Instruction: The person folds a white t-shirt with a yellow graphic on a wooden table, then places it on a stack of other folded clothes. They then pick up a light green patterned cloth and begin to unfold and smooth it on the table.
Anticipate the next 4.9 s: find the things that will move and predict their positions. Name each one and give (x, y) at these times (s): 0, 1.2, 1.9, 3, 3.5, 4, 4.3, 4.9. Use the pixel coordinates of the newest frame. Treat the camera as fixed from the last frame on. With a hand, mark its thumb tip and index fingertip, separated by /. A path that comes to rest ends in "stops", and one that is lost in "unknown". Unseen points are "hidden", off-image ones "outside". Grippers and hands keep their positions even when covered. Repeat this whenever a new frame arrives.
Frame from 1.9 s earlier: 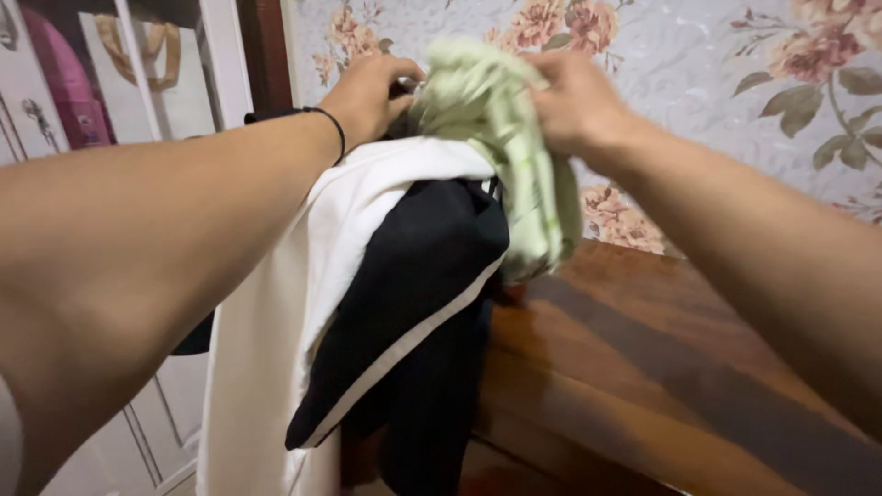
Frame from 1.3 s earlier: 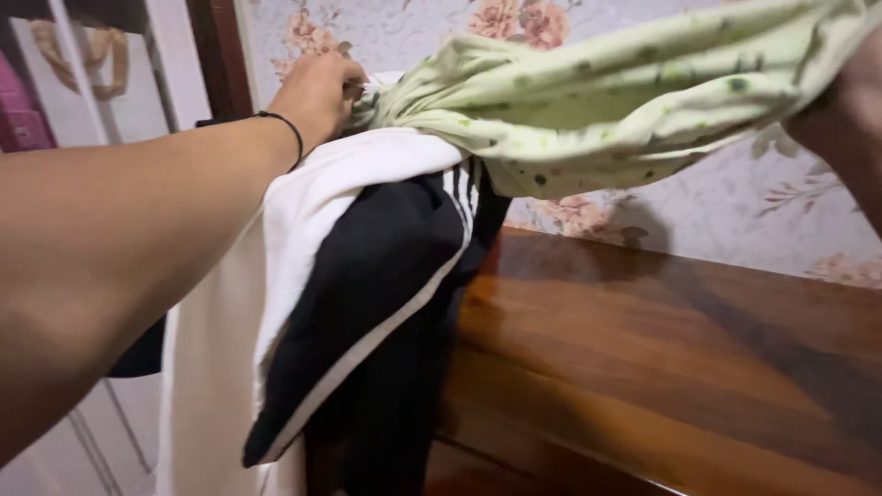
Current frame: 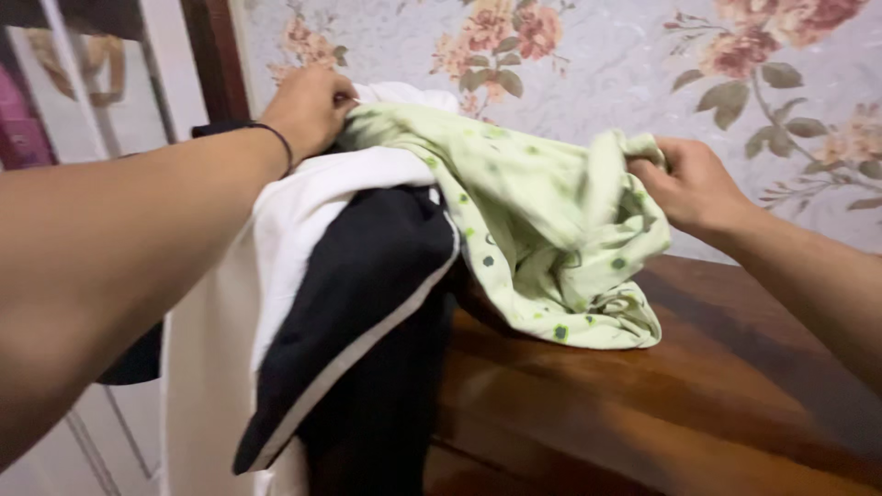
light green patterned pants: (537, 220) (564, 245) (522, 247) (696, 311) (705, 318) (740, 296) (781, 335) (830, 337)
left hand: (350, 106)/(350, 100) (327, 106)/(334, 99) (349, 130)/(356, 119) (345, 117)/(345, 106) (617, 210)/(591, 202) (665, 255)/(645, 241) (652, 242)/(632, 243) (640, 263)/(615, 262)
right hand: (632, 165)/(618, 165) (722, 157)/(690, 155) (467, 157)/(468, 173) (730, 258)/(690, 198) (694, 290)/(716, 249) (732, 282)/(747, 243) (741, 308)/(743, 285) (814, 283)/(798, 288)

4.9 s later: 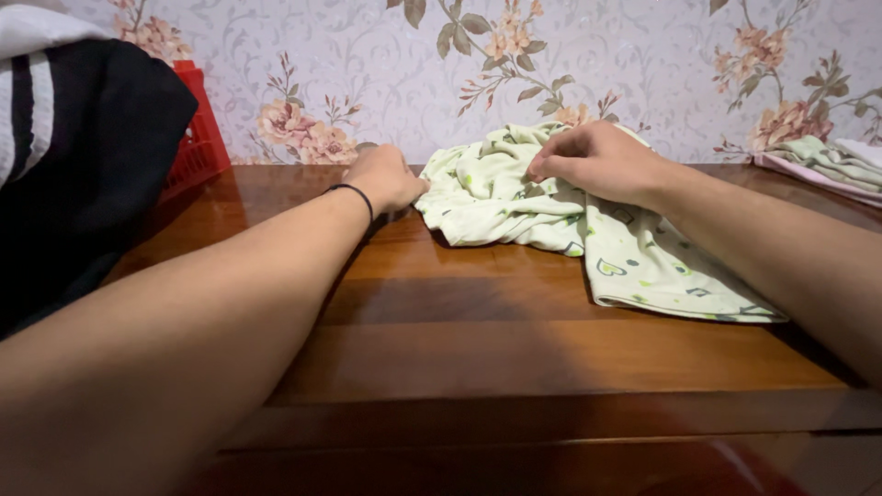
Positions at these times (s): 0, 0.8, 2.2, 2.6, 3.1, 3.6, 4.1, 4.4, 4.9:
light green patterned pants: (558, 209) (556, 205) (566, 202) (567, 200) (576, 197) (589, 176) (568, 155) (562, 159) (587, 190)
left hand: (422, 183)/(402, 187) (443, 153)/(429, 138) (450, 126)/(457, 105) (441, 119)/(454, 95) (432, 171)/(429, 156) (452, 189)/(441, 149) (382, 96)/(382, 99) (387, 92)/(389, 106) (489, 164)/(495, 153)
right hand: (540, 167)/(533, 175) (532, 168)/(526, 175) (531, 169)/(529, 177) (538, 182)/(534, 163) (489, 184)/(493, 183) (594, 59)/(554, 75) (621, 82)/(617, 93) (651, 76)/(624, 94) (592, 151)/(575, 131)

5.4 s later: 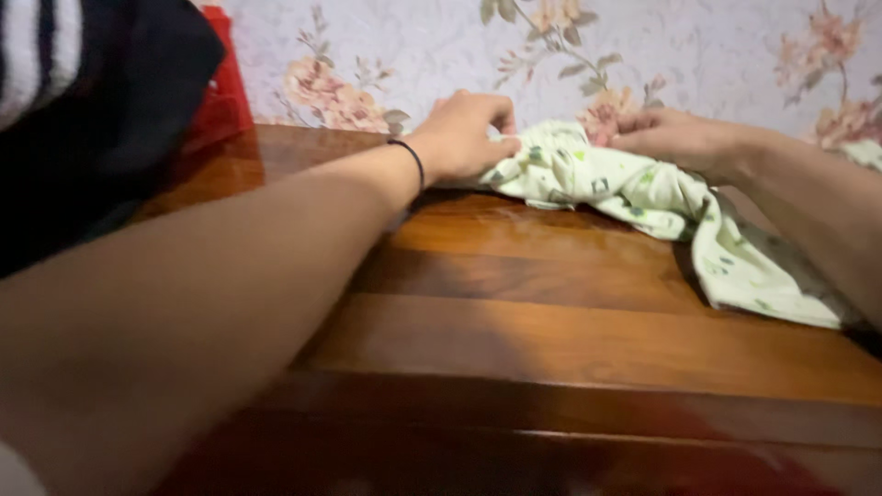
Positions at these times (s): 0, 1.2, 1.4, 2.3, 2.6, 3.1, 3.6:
light green patterned pants: (613, 182) (620, 170) (617, 169) (607, 172) (601, 171) (576, 158) (544, 145)
left hand: (514, 145)/(502, 136) (547, 119)/(524, 109) (538, 113)/(523, 102) (565, 97)/(581, 37) (565, 83)/(566, 63) (522, 38)/(509, 43) (423, 7)/(436, 30)
right hand: (596, 145)/(591, 141) (639, 74)/(665, 81) (622, 75)/(651, 58) (570, 55)/(568, 59) (561, 86)/(580, 60) (564, 108)/(574, 86) (624, 144)/(626, 129)

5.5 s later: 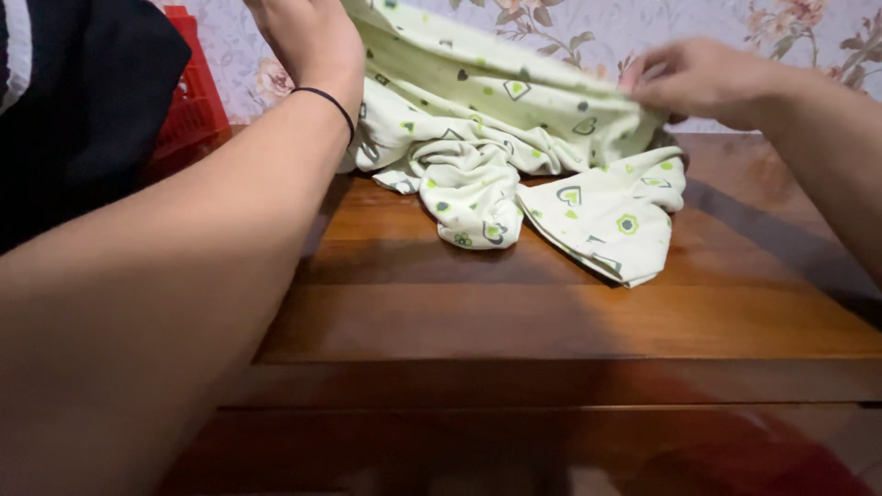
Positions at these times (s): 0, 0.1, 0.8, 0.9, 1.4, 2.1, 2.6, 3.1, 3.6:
light green patterned pants: (503, 138) (502, 141) (506, 161) (505, 162) (520, 166) (504, 143) (493, 134) stops
right hand: (638, 96)/(634, 100) (636, 110)/(632, 120) (598, 82)/(591, 83) (581, 82)/(569, 81) (564, 77)/(549, 70) (628, 100)/(628, 93) (645, 124)/(659, 119) (634, 121)/(644, 114) (644, 141)/(656, 131)

